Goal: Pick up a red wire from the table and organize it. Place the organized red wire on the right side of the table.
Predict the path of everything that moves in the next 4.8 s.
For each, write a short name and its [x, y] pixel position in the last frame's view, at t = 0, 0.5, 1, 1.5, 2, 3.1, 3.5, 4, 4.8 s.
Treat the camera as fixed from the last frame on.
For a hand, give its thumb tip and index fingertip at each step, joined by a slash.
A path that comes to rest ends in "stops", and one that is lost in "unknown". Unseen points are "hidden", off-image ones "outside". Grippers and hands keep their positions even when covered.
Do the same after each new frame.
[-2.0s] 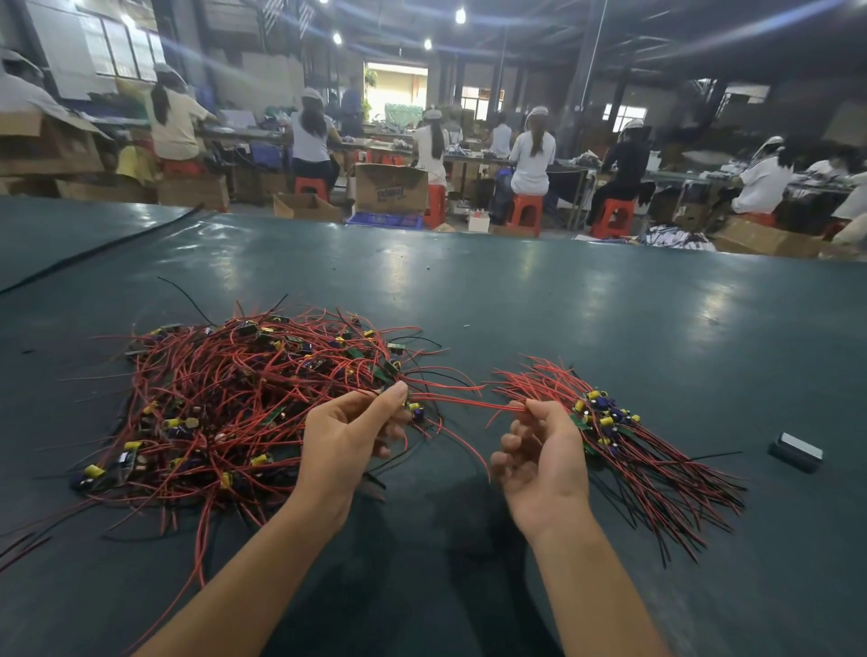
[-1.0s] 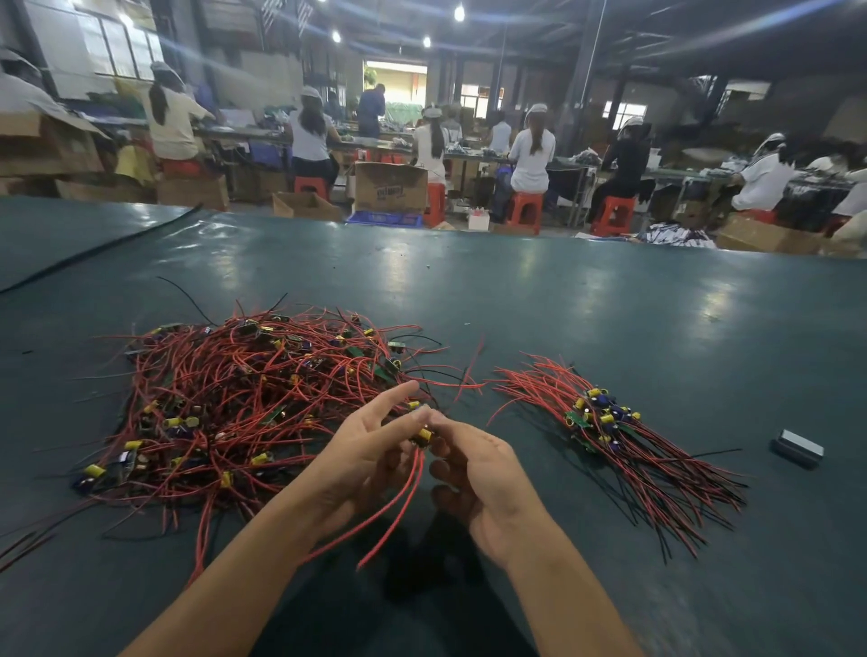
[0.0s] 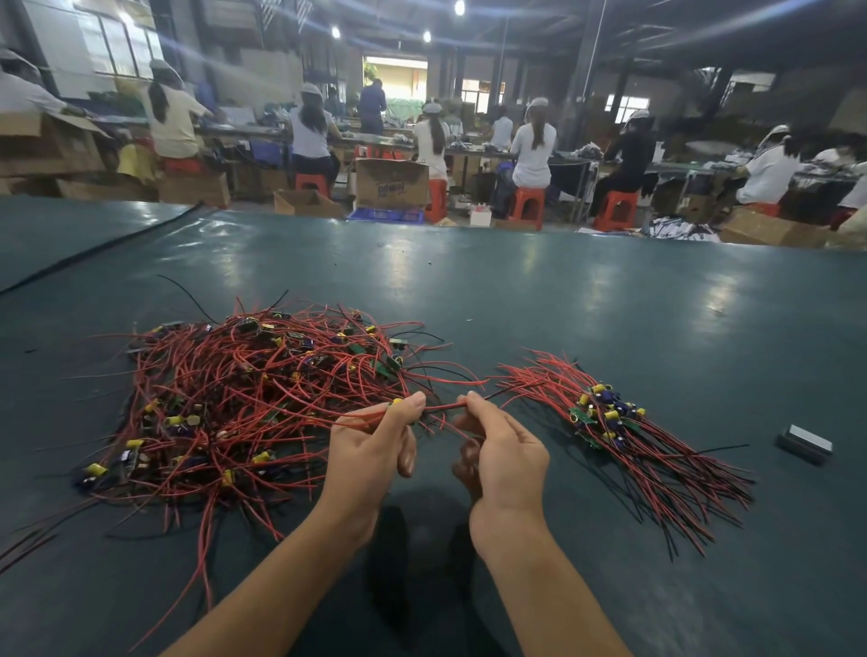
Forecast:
small circuit board with red wires: [400, 406] [401, 405] [390, 402] [411, 412] [413, 410] [589, 394] stops
small circuit board with red wires: [418, 407] [418, 407] [418, 407] [418, 407] [418, 407] [418, 407] [418, 407] [410, 416] [481, 371]
left hand: [426, 401]/[406, 453] [426, 403]/[400, 453] [416, 390]/[387, 448] [439, 406]/[437, 451] [438, 406]/[414, 463] [448, 453]/[446, 432] [412, 442]/[413, 426] [398, 438]/[400, 400] [423, 431]/[430, 425]
right hand: [461, 393]/[451, 403] [522, 384]/[504, 395] [517, 370]/[484, 389] [427, 395]/[406, 413] [531, 379]/[509, 383] [591, 392]/[586, 399] [457, 414]/[456, 400] [415, 411]/[408, 399] [488, 377]/[488, 355]

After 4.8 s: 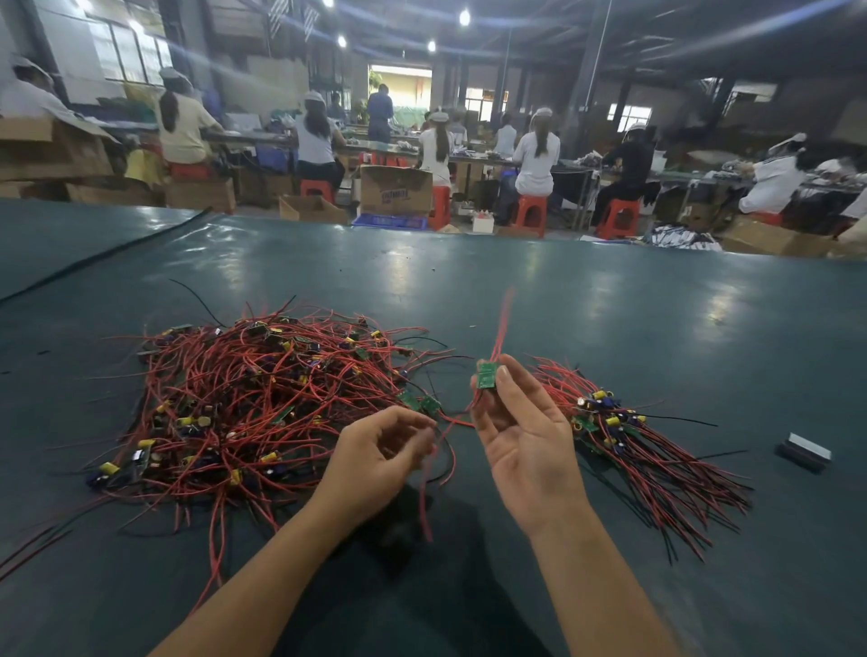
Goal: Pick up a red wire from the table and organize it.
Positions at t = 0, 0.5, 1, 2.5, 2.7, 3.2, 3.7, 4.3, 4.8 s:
small circuit board with red wires: [486, 374] [434, 395] [427, 409] [408, 397] [421, 406] [427, 414] [416, 403] [408, 401] [428, 416]
left hand: [427, 434]/[434, 427] [433, 404]/[440, 456] [431, 402]/[437, 441] [409, 400]/[433, 423] [426, 405]/[448, 425] [439, 408]/[416, 466] [416, 392]/[439, 415] [417, 391]/[421, 403] [443, 427]/[413, 425]
right hand: [492, 380]/[492, 359] [440, 407]/[439, 380] [430, 407]/[424, 408] [409, 398]/[391, 417] [418, 397]/[409, 407] [515, 385]/[508, 389] [529, 387]/[523, 391] [464, 381]/[443, 406] [428, 401]/[422, 421]

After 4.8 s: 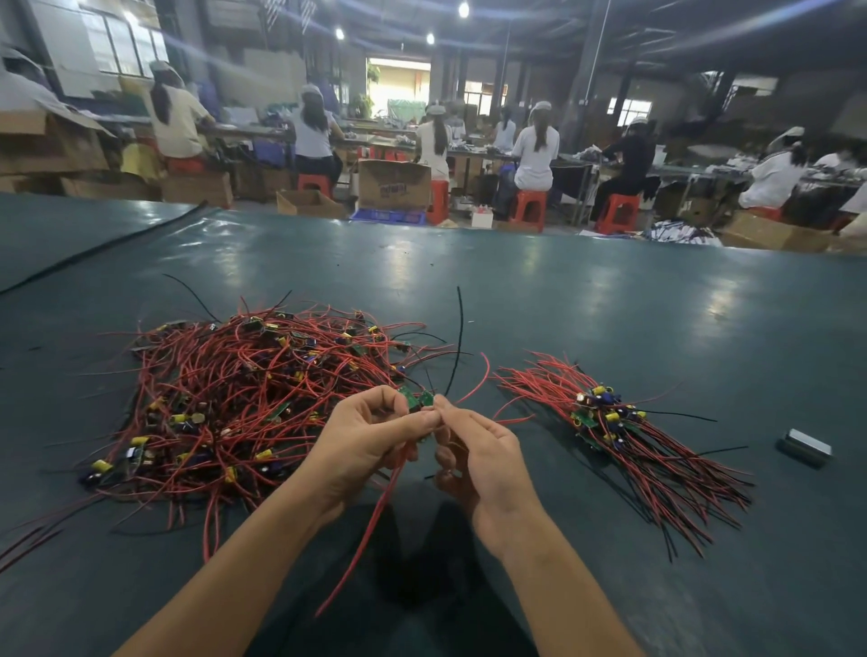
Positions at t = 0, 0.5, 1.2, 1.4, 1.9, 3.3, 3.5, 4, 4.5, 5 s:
small circuit board with red wires: [424, 415] [424, 404] [390, 400] [400, 403] [400, 400] [410, 404] [412, 408] [425, 410] [422, 412] [585, 370]
left hand: [440, 425]/[410, 424] [442, 417]/[444, 423] [415, 393]/[403, 435] [424, 398]/[436, 416] [424, 395]/[430, 413] [436, 398]/[444, 422] [434, 404]/[443, 427] [444, 409]/[425, 445] [444, 427]/[427, 436] [441, 423]/[440, 449]
right hand: [425, 399]/[419, 419] [432, 397]/[421, 411] [439, 393]/[441, 403] [416, 404]/[402, 410] [418, 399]/[390, 403] [430, 386]/[404, 407] [427, 393]/[406, 403] [529, 375]/[509, 379] [427, 392]/[421, 426] [597, 371]/[578, 373]

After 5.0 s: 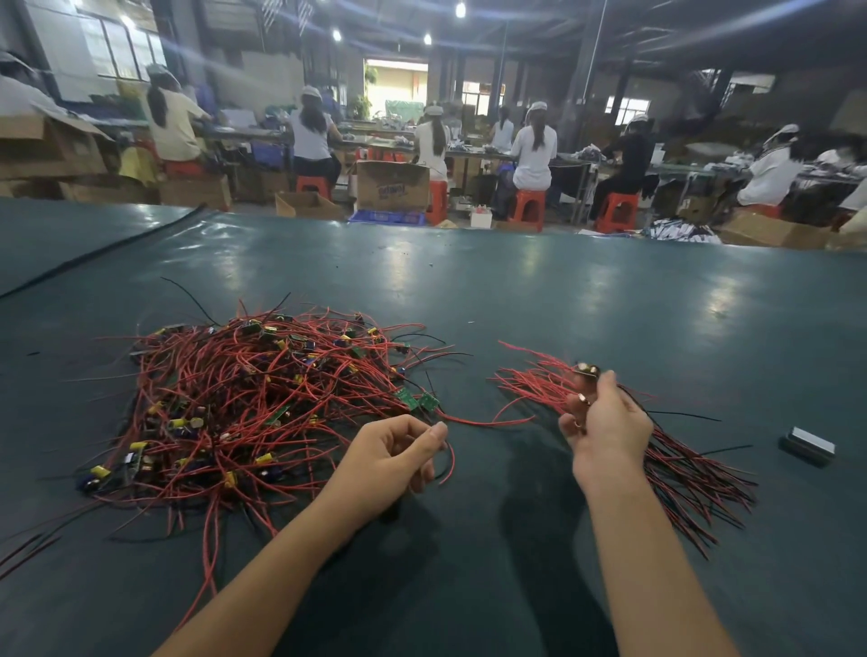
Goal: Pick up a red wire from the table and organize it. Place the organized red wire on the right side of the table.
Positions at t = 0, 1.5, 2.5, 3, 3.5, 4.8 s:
small circuit board with red wires: [587, 370] [587, 393] stops
small circuit board with red wires: [428, 402] [427, 411] [397, 390] [409, 414] stops
left hand: [442, 425]/[441, 451] [419, 442]/[428, 426] [385, 383]/[402, 381] [432, 402]/[434, 425] [423, 395]/[416, 451] [435, 394]/[425, 459]
right hand: [598, 370]/[579, 373] [424, 408]/[432, 387] [404, 411]/[397, 417] [427, 396]/[412, 403] [483, 382]/[475, 384] [465, 385]/[440, 394]

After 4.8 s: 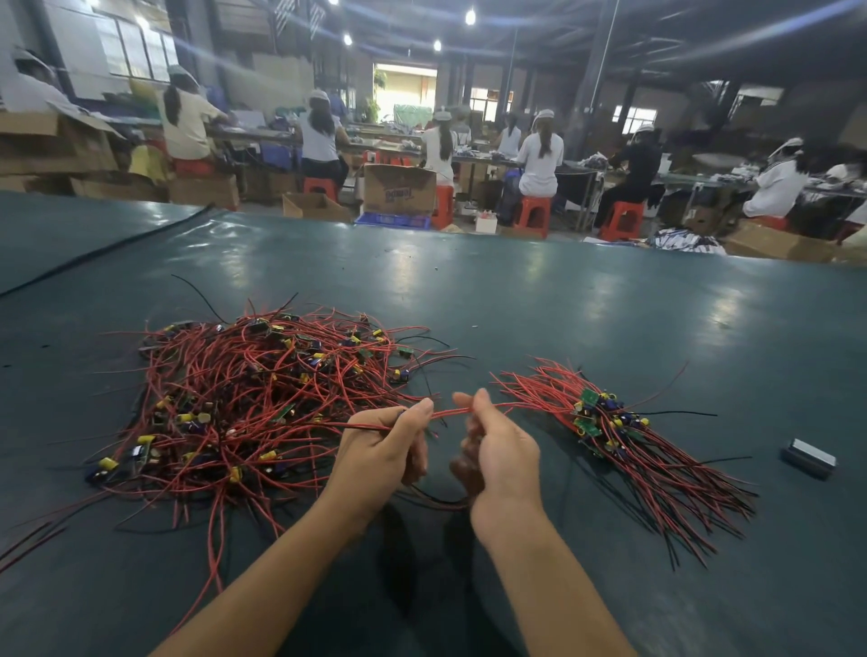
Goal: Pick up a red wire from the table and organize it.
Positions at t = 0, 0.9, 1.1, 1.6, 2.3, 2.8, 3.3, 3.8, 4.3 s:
small circuit board with red wires: [410, 417] [403, 415] [410, 404] [386, 387] [448, 416] [441, 412] [411, 419] [413, 414] [402, 410]
left hand: [440, 397]/[429, 460] [420, 396]/[404, 452] [427, 389]/[441, 428] [392, 372]/[392, 397] [437, 403]/[437, 443] [440, 402]/[446, 442] [440, 405]/[456, 431] [443, 405]/[416, 454] [428, 401]/[403, 450]
right hand: [469, 388]/[445, 397] [518, 381]/[509, 374] [532, 379]/[519, 374] [548, 370]/[493, 379] [448, 395]/[446, 412] [447, 390]/[434, 408] [435, 396]/[422, 401] [510, 391]/[504, 400] [524, 388]/[515, 390]

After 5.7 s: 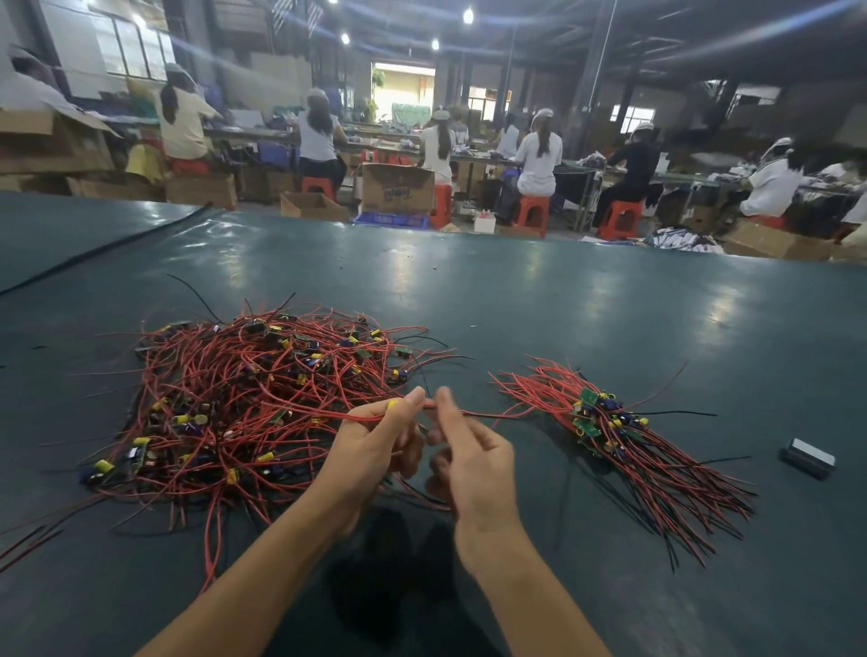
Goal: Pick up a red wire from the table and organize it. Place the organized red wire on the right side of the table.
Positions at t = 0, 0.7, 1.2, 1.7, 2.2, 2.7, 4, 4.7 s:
small circuit board with red wires: [400, 405] [588, 399] stops
small circuit board with red wires: hidden hidden [389, 455] [404, 427] [403, 385] [411, 412] [424, 415] [406, 401]
left hand: [424, 392]/[419, 446] [452, 410]/[429, 460] [404, 447]/[403, 418] [421, 426]/[423, 402] [417, 387]/[414, 375] [398, 389]/[407, 386] [434, 405]/[438, 414] [418, 399]/[423, 404]
right hand: [433, 392]/[412, 410] [578, 397]/[574, 406] [538, 414]/[536, 404] [511, 405]/[521, 390] [535, 369]/[479, 379] [428, 402]/[415, 415] [464, 397]/[463, 407] [537, 384]/[525, 383]

